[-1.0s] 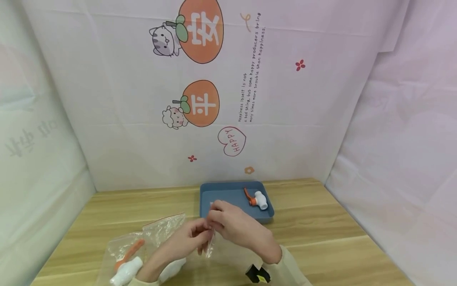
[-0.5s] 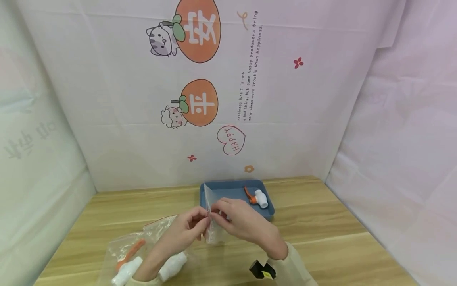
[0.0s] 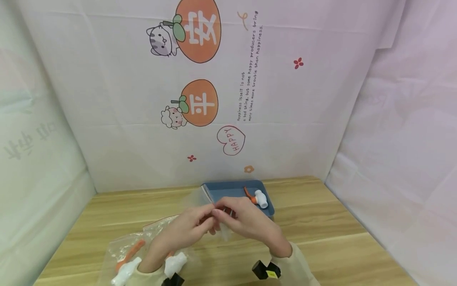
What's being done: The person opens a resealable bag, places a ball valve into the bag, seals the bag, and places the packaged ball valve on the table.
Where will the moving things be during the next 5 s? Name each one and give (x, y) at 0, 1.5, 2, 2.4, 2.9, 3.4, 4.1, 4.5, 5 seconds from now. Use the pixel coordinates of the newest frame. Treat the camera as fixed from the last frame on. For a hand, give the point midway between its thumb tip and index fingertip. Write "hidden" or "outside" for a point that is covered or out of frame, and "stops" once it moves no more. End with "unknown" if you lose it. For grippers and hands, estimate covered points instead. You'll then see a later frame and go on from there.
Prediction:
clear resealable plastic bag: (207, 208) (212, 203) (214, 203) (211, 204) (225, 214) (219, 221) (221, 226) (222, 225) (221, 222)
left hand: (224, 221) (222, 222) (221, 221) (223, 225) (229, 230) (227, 242) (223, 235) stops
right hand: (217, 215) (224, 212) (221, 208) (224, 218) (231, 225) (232, 235) (231, 230) (231, 229) (232, 222)

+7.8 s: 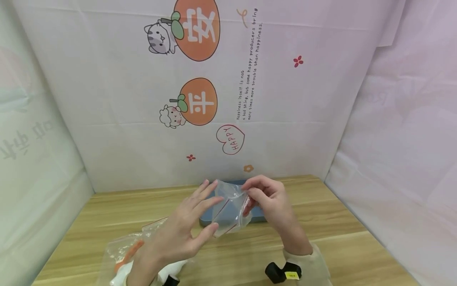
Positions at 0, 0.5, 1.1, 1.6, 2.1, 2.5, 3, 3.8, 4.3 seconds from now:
clear resealable plastic bag: (228, 209) (222, 215) (214, 215) (215, 217) (218, 222) (216, 225) (215, 228) stops
left hand: (225, 213) (227, 217) (222, 211) (221, 210) (225, 216) (222, 216) (220, 218) stops
right hand: (250, 190) (245, 193) (236, 195) (237, 195) (245, 198) (252, 187) (260, 185) (258, 194) (256, 197)

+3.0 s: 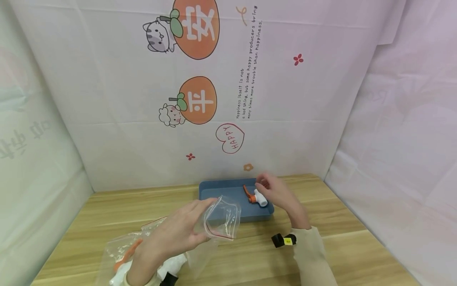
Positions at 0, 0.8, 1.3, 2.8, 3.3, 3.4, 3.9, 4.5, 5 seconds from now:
clear resealable plastic bag: (214, 227) (214, 228) (213, 230) (215, 230) (214, 230) (214, 230) (209, 226) (206, 223) (205, 220)
white ball valve with orange handle: (257, 198) (257, 198) (254, 196) (253, 196) (251, 196) (251, 195) (244, 194) (242, 183) (239, 184)
left hand: (219, 218) (219, 219) (218, 219) (219, 220) (219, 220) (219, 220) (216, 214) (213, 209) (212, 205)
right hand: (260, 184) (257, 193) (256, 196) (256, 200) (254, 201) (254, 201) (249, 194) (246, 184) (246, 183)

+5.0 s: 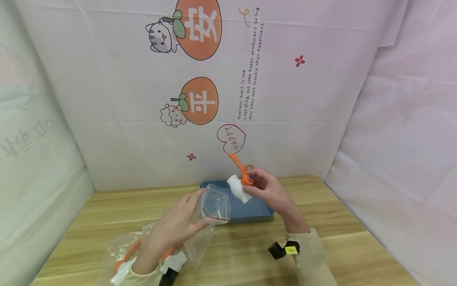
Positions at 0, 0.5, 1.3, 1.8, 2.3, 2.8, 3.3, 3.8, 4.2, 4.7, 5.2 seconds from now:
clear resealable plastic bag: (206, 220) (208, 222) (211, 226) (213, 227) (213, 230) (214, 235) (219, 236) (218, 237) (217, 234) (216, 230) (222, 219)
white ball valve with orange handle: (241, 184) (237, 189) (226, 199) (225, 200) (222, 202) (219, 206) (222, 208) (222, 208) (220, 207) (219, 202) (219, 219)
left hand: (213, 205) (214, 206) (218, 208) (224, 207) (228, 208) (230, 212) (225, 210) (221, 208) (214, 205) (212, 201) (215, 204)
right hand: (247, 184) (244, 189) (232, 199) (230, 201) (227, 204) (224, 208) (229, 208) (229, 206) (237, 198) (242, 208) (244, 203)

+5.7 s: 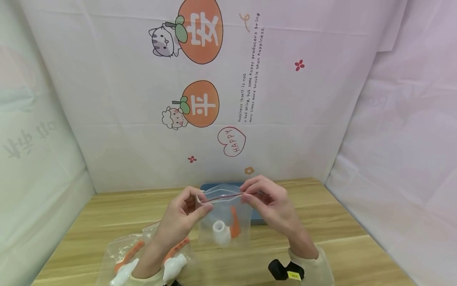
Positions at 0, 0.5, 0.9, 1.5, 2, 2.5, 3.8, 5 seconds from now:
clear resealable plastic bag: (224, 217) (223, 217) (219, 225) (222, 232) (220, 235) (221, 240) stops
white ball valve with orange handle: (226, 230) (228, 232) (217, 244) (220, 247) (216, 251) (218, 257) (217, 258) (216, 254)
left hand: (213, 206) (209, 201) (213, 204) (223, 214) (225, 215) (224, 216) stops
right hand: (248, 199) (254, 198) (254, 202) (228, 211) (229, 216) (229, 218) stops

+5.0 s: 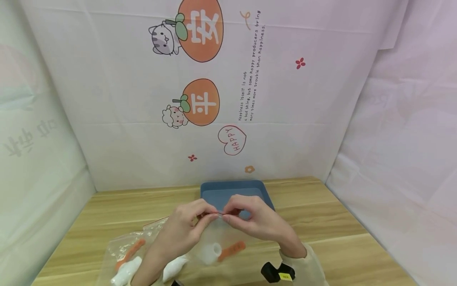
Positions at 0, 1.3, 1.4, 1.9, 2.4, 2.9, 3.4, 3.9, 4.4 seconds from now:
clear resealable plastic bag: (218, 239) (213, 239) (213, 239) (212, 239) (209, 236) (207, 234) (206, 234) (204, 232) (203, 230)
white ball valve with orange handle: (216, 253) (209, 256) (209, 255) (207, 256) (203, 252) (200, 251) (199, 250) (198, 248) (197, 246)
left hand: (224, 218) (219, 217) (219, 217) (215, 215) (209, 210) (205, 208) (200, 206) (196, 204) (191, 202)
right hand: (228, 219) (230, 224) (230, 224) (232, 227) (232, 226) (234, 228) (238, 226) (241, 227) (244, 227)

